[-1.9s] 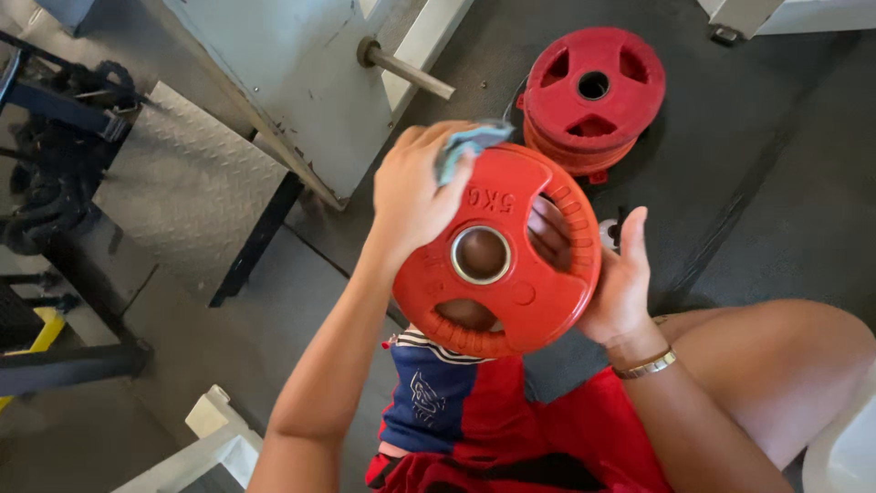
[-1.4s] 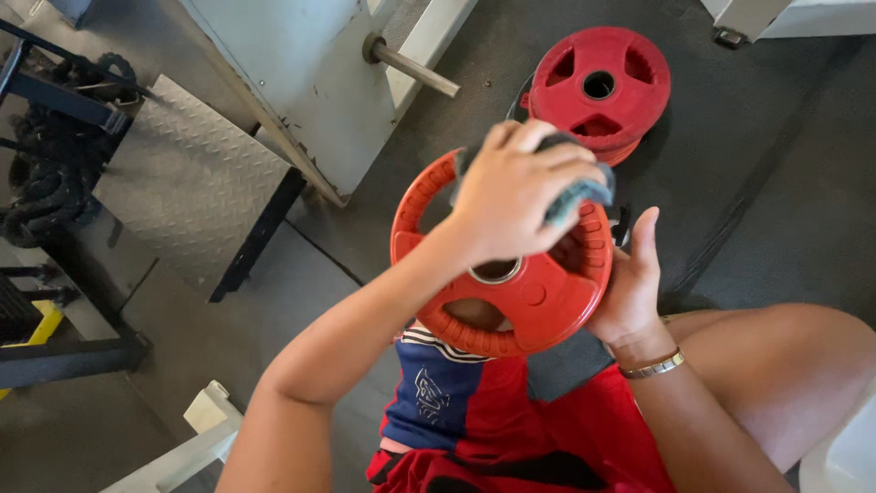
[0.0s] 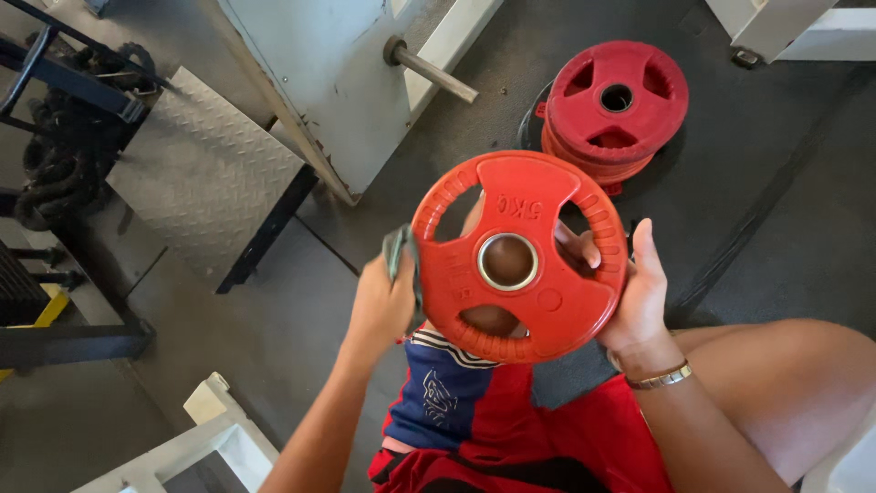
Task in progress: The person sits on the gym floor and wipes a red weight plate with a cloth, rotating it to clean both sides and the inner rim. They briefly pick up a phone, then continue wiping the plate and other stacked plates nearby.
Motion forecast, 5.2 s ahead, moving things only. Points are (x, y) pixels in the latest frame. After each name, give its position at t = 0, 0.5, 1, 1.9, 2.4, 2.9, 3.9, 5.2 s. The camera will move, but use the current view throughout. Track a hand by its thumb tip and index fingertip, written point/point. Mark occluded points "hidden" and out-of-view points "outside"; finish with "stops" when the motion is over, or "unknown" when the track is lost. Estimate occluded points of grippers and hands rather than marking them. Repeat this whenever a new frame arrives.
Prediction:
red 5 kg weight plate: (516, 257) (516, 257) (515, 258) (508, 254) (498, 253) (492, 253) (515, 242) (505, 252)
blue-grey cloth: (402, 260) (415, 320) (424, 342) (459, 400) (567, 400) (559, 400) (425, 211) (516, 265)
left hand: (405, 261)/(412, 288) (422, 326)/(410, 356) (423, 335)/(401, 371) (471, 367)/(502, 375) (558, 381)/(574, 376) (552, 376)/(568, 380) (425, 236)/(422, 189) (533, 294)/(567, 263)
right hand: (654, 224)/(597, 270) (642, 230)/(600, 277) (640, 230)/(598, 276) (632, 228)/(592, 274) (610, 232)/(579, 275) (603, 234)/(569, 280) (604, 236)/(582, 272) (594, 241)/(561, 245)

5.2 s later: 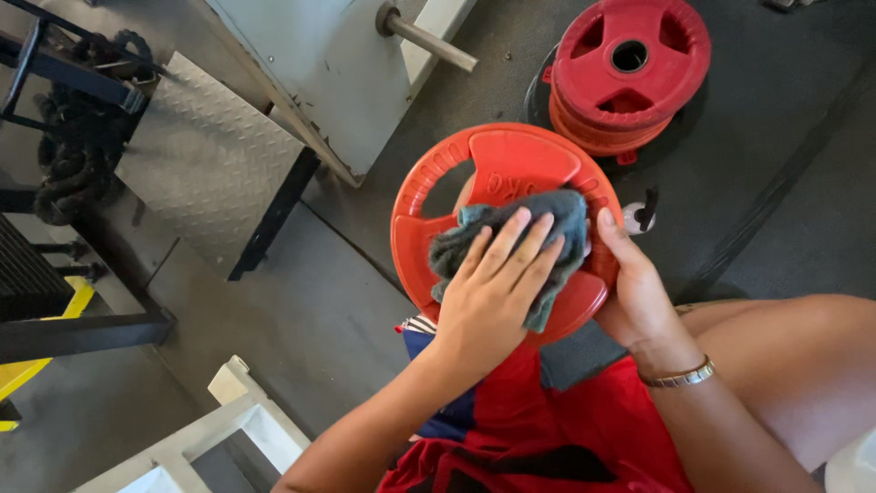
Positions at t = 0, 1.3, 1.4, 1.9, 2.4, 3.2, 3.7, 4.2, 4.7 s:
blue-grey cloth: (513, 249) (508, 293) (501, 304) (545, 274) (524, 305) (460, 307) (441, 283) (447, 232) (440, 284)
left hand: (533, 279)/(568, 246) (539, 346)/(552, 306) (528, 357)/(547, 320) (568, 336)/(597, 279) (538, 359)/(576, 326) (454, 360)/(494, 328) (472, 326)/(473, 273) (483, 278)/(472, 213) (461, 353)/(463, 283)
right hand: (601, 217)/(566, 222) (616, 215)/(584, 258) (612, 219)/(579, 256) (625, 217)/(547, 232) (623, 214)/(580, 247) (633, 219)/(588, 244) (626, 209)/(587, 250) (637, 213)/(599, 256) (598, 232)/(597, 257)

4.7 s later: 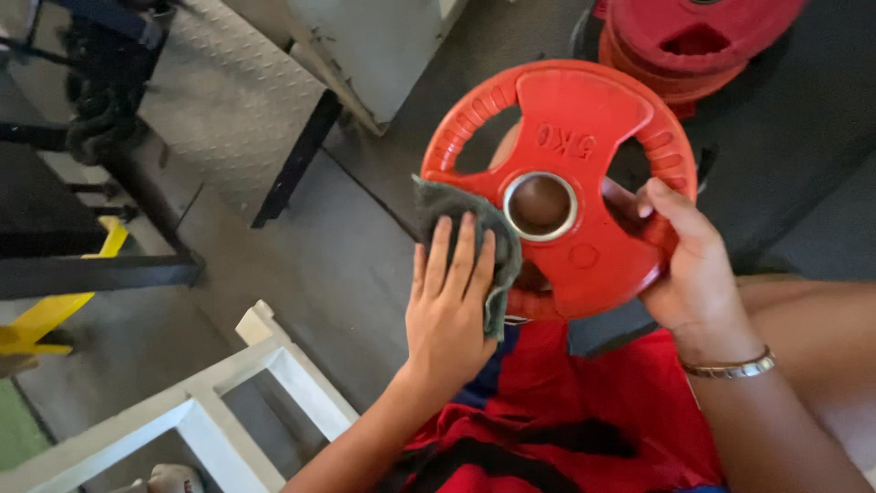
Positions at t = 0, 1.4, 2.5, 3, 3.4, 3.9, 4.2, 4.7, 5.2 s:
red 5 kg weight plate: (554, 193) (557, 177) (540, 196) (552, 195) (537, 198) (541, 199) (556, 202) stops
blue-grey cloth: (469, 244) (478, 163) (619, 62) (682, 147) (601, 100) (554, 84) (657, 78) (654, 128) (616, 114)
left hand: (488, 318)/(495, 244) (532, 207)/(532, 136) (624, 94)/(619, 70) (703, 244)/(695, 203) (606, 53)/(580, 85) (567, 58)/(535, 97) (652, 107)/(648, 96) (648, 128)/(697, 82) (636, 81)/(619, 86)
right hand: (656, 195)/(652, 223) (638, 195)/(649, 208) (636, 185)/(628, 214) (787, 168)/(690, 159) (742, 185)/(626, 219) (708, 176)/(632, 228) (708, 178)/(646, 227) (703, 182)/(640, 226) (658, 191)/(633, 174)

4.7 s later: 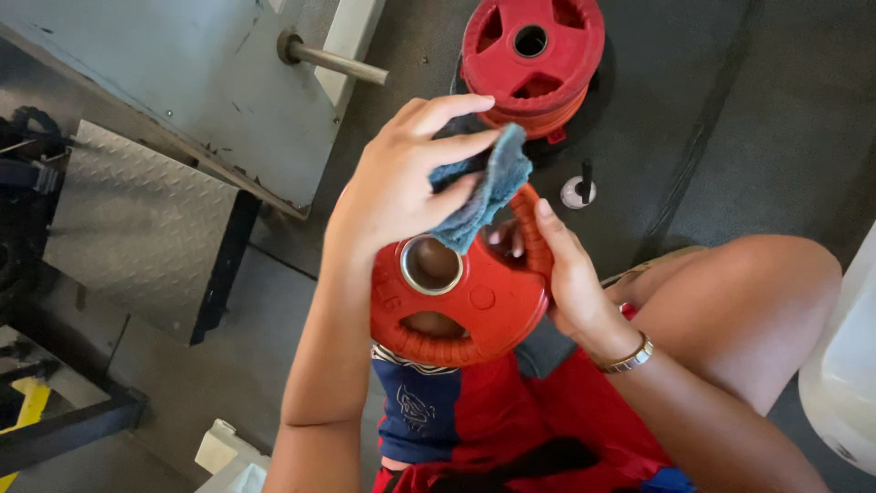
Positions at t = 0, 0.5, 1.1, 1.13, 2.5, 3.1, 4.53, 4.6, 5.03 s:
red 5 kg weight plate: (443, 257) (440, 259) (439, 258) (439, 257) (443, 260) (437, 263) (412, 252) (413, 252) (421, 259)
blue-grey cloth: (482, 185) (463, 174) (408, 173) (408, 172) (419, 187) (370, 218) (332, 235) (333, 225) (342, 227)
left hand: (479, 185)/(497, 146) (466, 147)/(459, 151) (385, 146)/(395, 177) (390, 144)/(398, 175) (401, 134)/(404, 175) (329, 186)/(358, 232) (360, 208)/(327, 200) (367, 203)/(329, 199) (360, 213)/(348, 172)
right hand: (546, 212)/(517, 258) (515, 227)/(498, 216) (515, 227)/(495, 213) (516, 228)/(496, 213) (522, 237)/(506, 225) (515, 233)/(496, 220) (481, 240)/(490, 242) (476, 240)/(487, 239) (497, 265)/(505, 229)

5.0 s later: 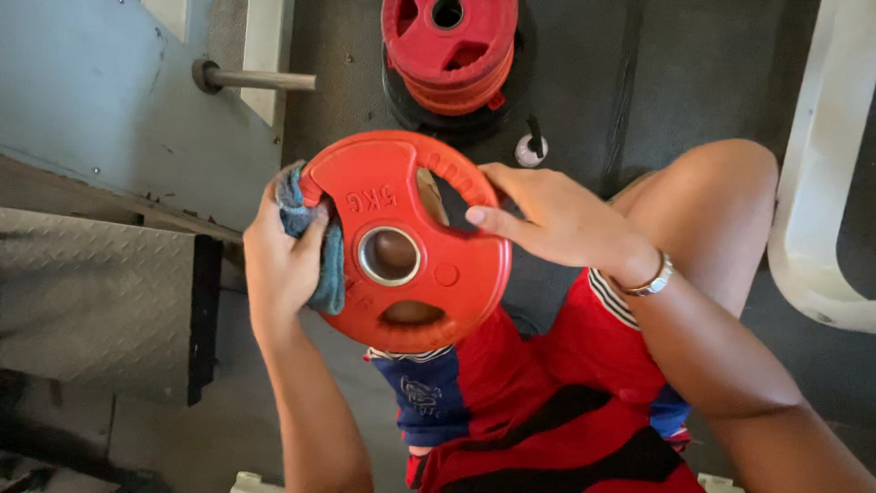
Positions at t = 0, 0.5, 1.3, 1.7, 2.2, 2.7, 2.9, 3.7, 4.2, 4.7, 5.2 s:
red 5 kg weight plate: (398, 244) (377, 254) (385, 254) (397, 251) stops
blue-grey cloth: (311, 236) (300, 270) (304, 273) (314, 265) (316, 265) (315, 266) (313, 267) (315, 266) (317, 263) stops
left hand: (325, 216)/(301, 178) (308, 228)/(294, 254) (313, 253)/(289, 229) (324, 247)/(303, 224) (327, 242)/(306, 221) (325, 243)/(305, 222) (322, 246)/(301, 224) (323, 240)/(290, 216) (329, 237)/(299, 217) (332, 236)/(300, 217) (320, 243)/(301, 219)
right hand: (473, 225)/(470, 191) (762, 241)/(753, 248) (682, 322)/(716, 323) (686, 323)/(712, 327) (685, 324)/(712, 332) (681, 315)/(716, 320) (667, 316)/(712, 324) (654, 324)/(714, 325) (656, 310)/(713, 324) (659, 307)/(715, 320) (667, 313)/(710, 311)

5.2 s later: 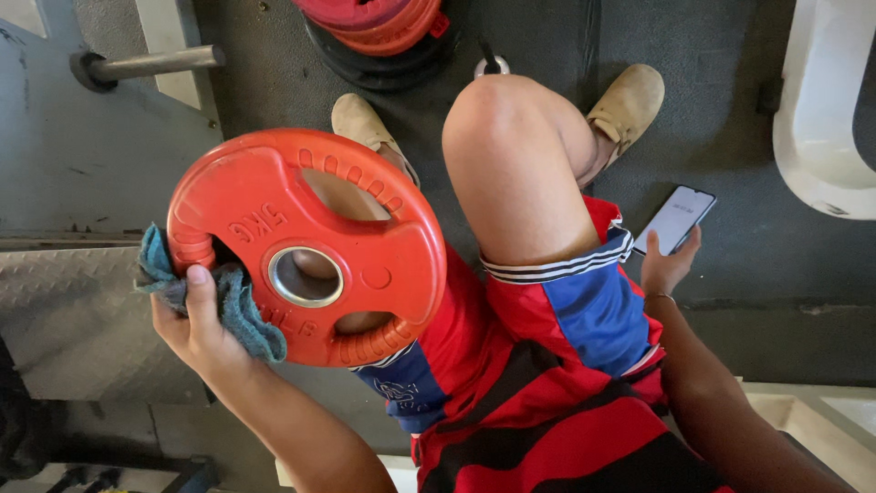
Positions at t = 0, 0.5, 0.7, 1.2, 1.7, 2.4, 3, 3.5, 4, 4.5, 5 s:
red 5 kg weight plate: (307, 252) (309, 248) (308, 248) (307, 253) (316, 287) (335, 232) (329, 237) (317, 248) (310, 257) (311, 259) (316, 253)
blue-grey cloth: (215, 294) (218, 294) (218, 291) (210, 294) (209, 325) (166, 295) (27, 405) (230, 275) (264, 254) (211, 287) (259, 247)
left hand: (199, 276)/(177, 247) (200, 275)/(178, 249) (202, 274)/(176, 250) (193, 275)/(168, 249) (216, 298)/(188, 275) (114, 314)/(152, 278) (135, 347)/(93, 286) (217, 309)/(215, 230) (197, 277)/(107, 232) (29, 237)/(14, 217) (254, 277)/(199, 245)
right hand: (655, 238)/(702, 229) (644, 229)/(701, 228) (637, 226)/(701, 226) (643, 235)/(703, 232) (748, 131)/(739, 134) (409, 125)/(358, 151) (400, 127)/(352, 146) (388, 145)/(356, 119) (368, 206)/(344, 129) (366, 221)/(346, 129) (367, 216)/(348, 125)

